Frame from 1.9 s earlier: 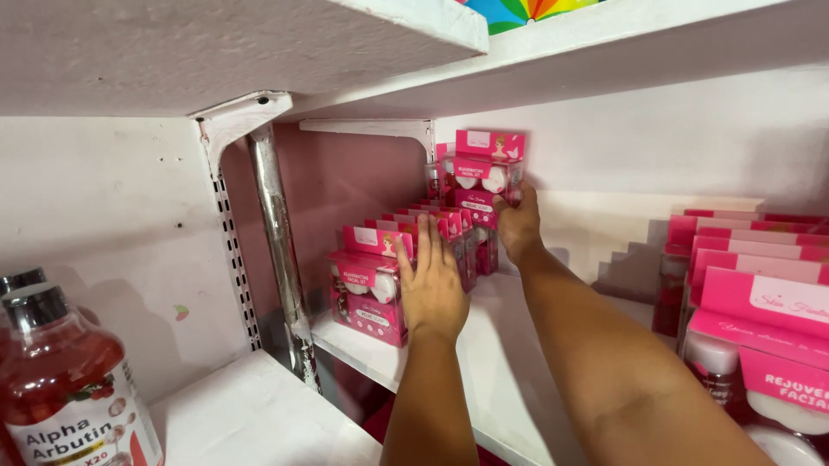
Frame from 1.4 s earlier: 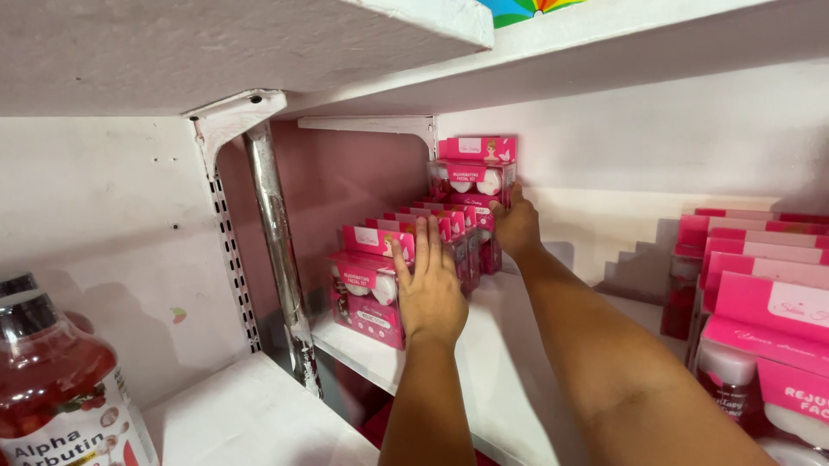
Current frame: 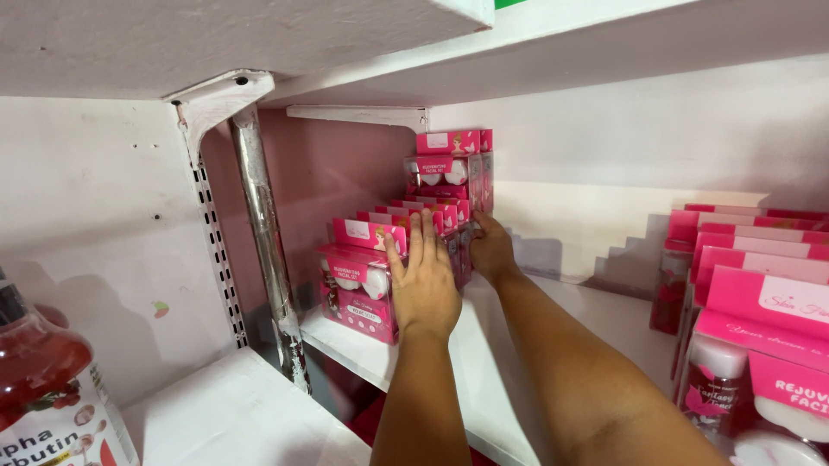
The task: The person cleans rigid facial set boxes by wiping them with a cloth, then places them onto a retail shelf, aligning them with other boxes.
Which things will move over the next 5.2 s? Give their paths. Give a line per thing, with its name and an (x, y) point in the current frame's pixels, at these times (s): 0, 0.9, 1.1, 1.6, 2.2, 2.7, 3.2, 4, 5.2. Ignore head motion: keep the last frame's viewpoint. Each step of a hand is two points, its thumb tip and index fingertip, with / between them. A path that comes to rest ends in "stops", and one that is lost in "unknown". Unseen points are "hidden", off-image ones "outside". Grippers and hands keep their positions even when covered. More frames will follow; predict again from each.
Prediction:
left hand: (438, 273)/(432, 236) (439, 271)/(432, 229) (446, 262)/(434, 214) (451, 245)/(429, 198) (473, 302)/(432, 241) outside unknown
right hand: (479, 239)/(473, 210) (466, 243)/(476, 209) (456, 242)/(478, 208) (466, 239)/(497, 191) (482, 300)/(559, 212) outside/(582, 454) unknown

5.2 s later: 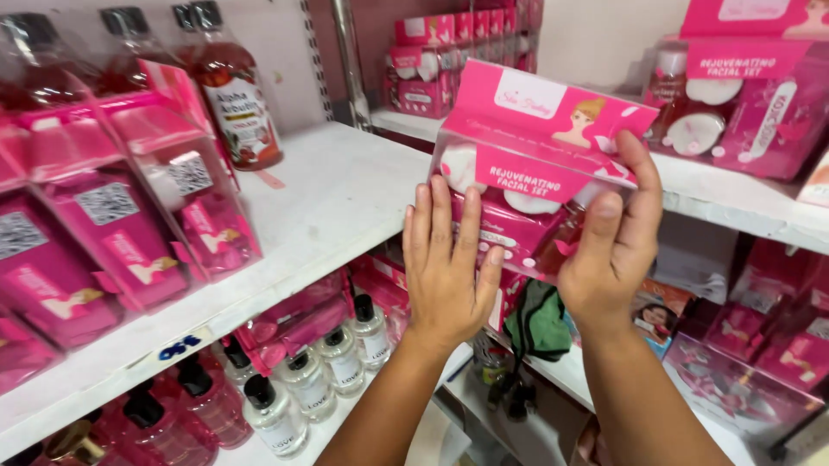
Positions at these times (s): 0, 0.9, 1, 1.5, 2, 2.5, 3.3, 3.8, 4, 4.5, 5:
pink facial set box: (538, 175) (487, 313) (479, 323) (464, 337) (461, 346) (464, 351) (474, 334) (491, 328) (492, 338) (457, 310) (453, 321)
green cloth with black trim: (539, 321) (539, 313) (539, 313) (539, 311) (542, 311) (564, 359) (495, 320) (490, 311) (501, 306) (493, 319) (490, 309)
left hand: (498, 248)/(470, 193) (461, 316)/(454, 294) (452, 322)/(457, 305) (435, 329)/(444, 325) (433, 337)/(439, 333) (434, 341)/(440, 348) (463, 341)/(460, 342) (488, 333)/(472, 316) (480, 330)/(468, 325) (434, 312)/(442, 319) (429, 320)/(436, 333)
right hand: (610, 200)/(622, 148) (547, 302)/(540, 275) (538, 307)/(530, 282) (530, 342)/(549, 287) (535, 346)/(540, 326) (569, 404)/(586, 369) (504, 366)/(506, 301) (504, 344)/(498, 290) (512, 342)/(503, 294) (496, 374)/(493, 322) (502, 340)/(510, 291)

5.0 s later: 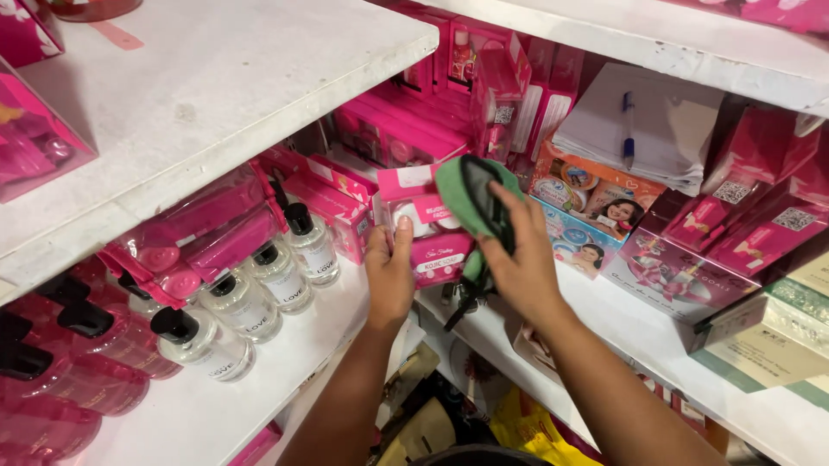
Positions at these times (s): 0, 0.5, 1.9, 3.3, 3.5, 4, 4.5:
pink facial set box: (425, 225) (450, 203) (441, 258) (428, 201) (431, 195) stops
green cloth with black trim: (475, 205) (522, 262) (511, 221) (480, 240) (486, 241) (499, 223) (508, 210)
left hand: (402, 223)/(409, 237) (391, 213)/(411, 196) (401, 232)/(456, 232) (362, 221)/(426, 210) (368, 225)/(434, 217) (377, 220)/(442, 209) (377, 216)/(445, 207)
right hand: (483, 240)/(494, 186) (521, 257)/(525, 228) (473, 243)/(482, 201) (457, 299)/(444, 259) (451, 297)/(434, 268) (471, 288)/(448, 260) (476, 281)/(456, 244)

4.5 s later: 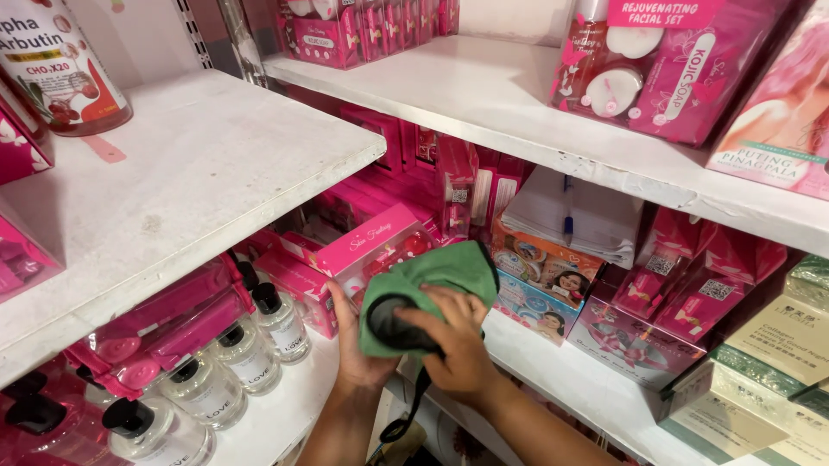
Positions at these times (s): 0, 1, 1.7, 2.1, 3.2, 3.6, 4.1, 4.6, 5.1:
pink facial set box: (381, 263) (395, 295) (387, 304) (384, 299) (485, 222) (524, 85) outside outside outside
green cloth with black trim: (425, 295) (459, 264) (462, 270) (464, 286) (463, 312) (463, 312) (463, 312) hidden hidden
left hand: (326, 288)/(395, 276) (341, 296)/(376, 282) (337, 303)/(372, 285) (344, 300)/(373, 289) (467, 293)/(443, 216) (512, 162)/(476, 79) outside outside outside
right hand: (425, 353)/(401, 316) (454, 285)/(467, 254) (451, 296)/(446, 278) (452, 284)/(465, 274) (480, 292)/(502, 241) (514, 175)/(556, 122) outside outside outside

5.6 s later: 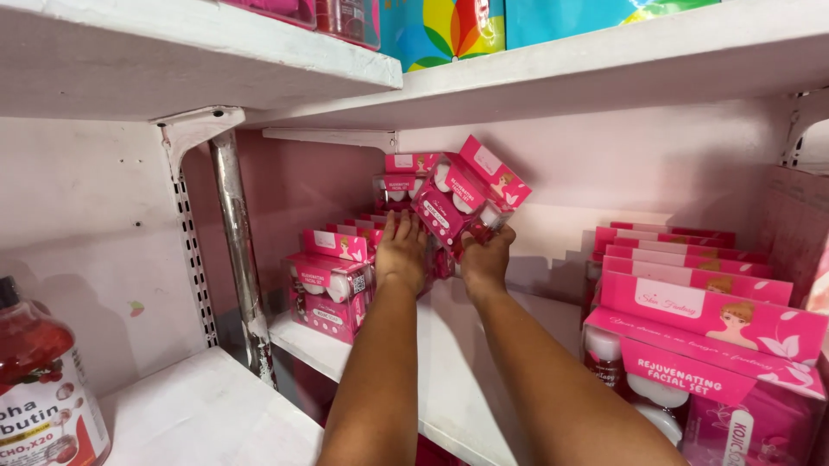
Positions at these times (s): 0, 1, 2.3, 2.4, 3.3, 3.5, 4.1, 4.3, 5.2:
pink facial set box: (466, 198) (438, 195) (396, 192) stops
left hand: (418, 258)/(422, 223) (416, 258)/(412, 229) (418, 260)/(415, 228) (419, 259)/(415, 229) (420, 255)/(416, 215) (401, 247)/(390, 201) (380, 253)/(350, 208) (360, 278)/(323, 224) unknown
right hand: (467, 232)/(493, 223) (450, 223)/(472, 205) (431, 268)/(426, 229) (432, 269)/(426, 229) (422, 261)/(425, 222) (426, 251)/(430, 216) (381, 255)/(387, 203) (364, 278)/(378, 221) unknown

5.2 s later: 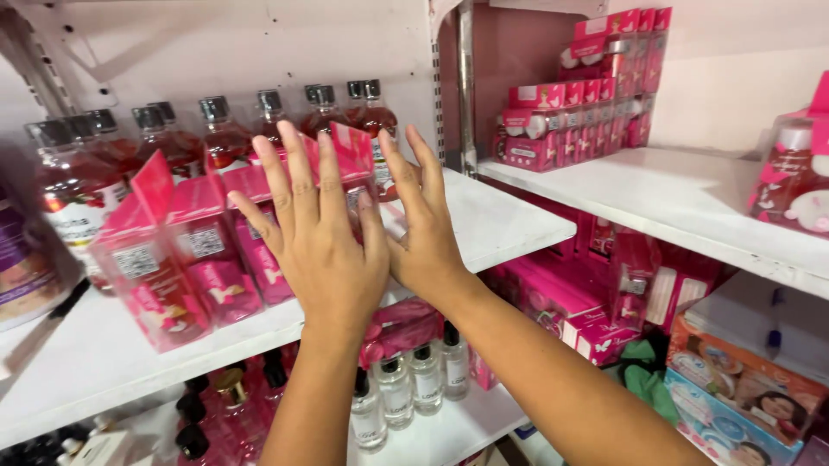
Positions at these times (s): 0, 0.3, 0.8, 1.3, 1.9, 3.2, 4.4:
pink facial set box: (359, 181) (356, 193) (402, 185) (581, 198) (669, 298) (527, 388) (554, 383)
green cloth with black trim: (644, 381) (644, 381) (644, 381) (644, 381) (644, 381) (632, 391) (631, 402)
left hand: (361, 193)/(321, 133) (337, 212)/(312, 163) (412, 202)/(384, 151) (568, 240)/(542, 175) (635, 336)/(596, 275) (487, 378)/(503, 374) (515, 374)/(526, 366)
right hand: (360, 210)/(385, 133) (341, 217)/(350, 148) (405, 199)/(405, 156) (630, 193)/(640, 159) (736, 340)/(757, 309) (587, 447)/(628, 382) (605, 459)/(601, 410)

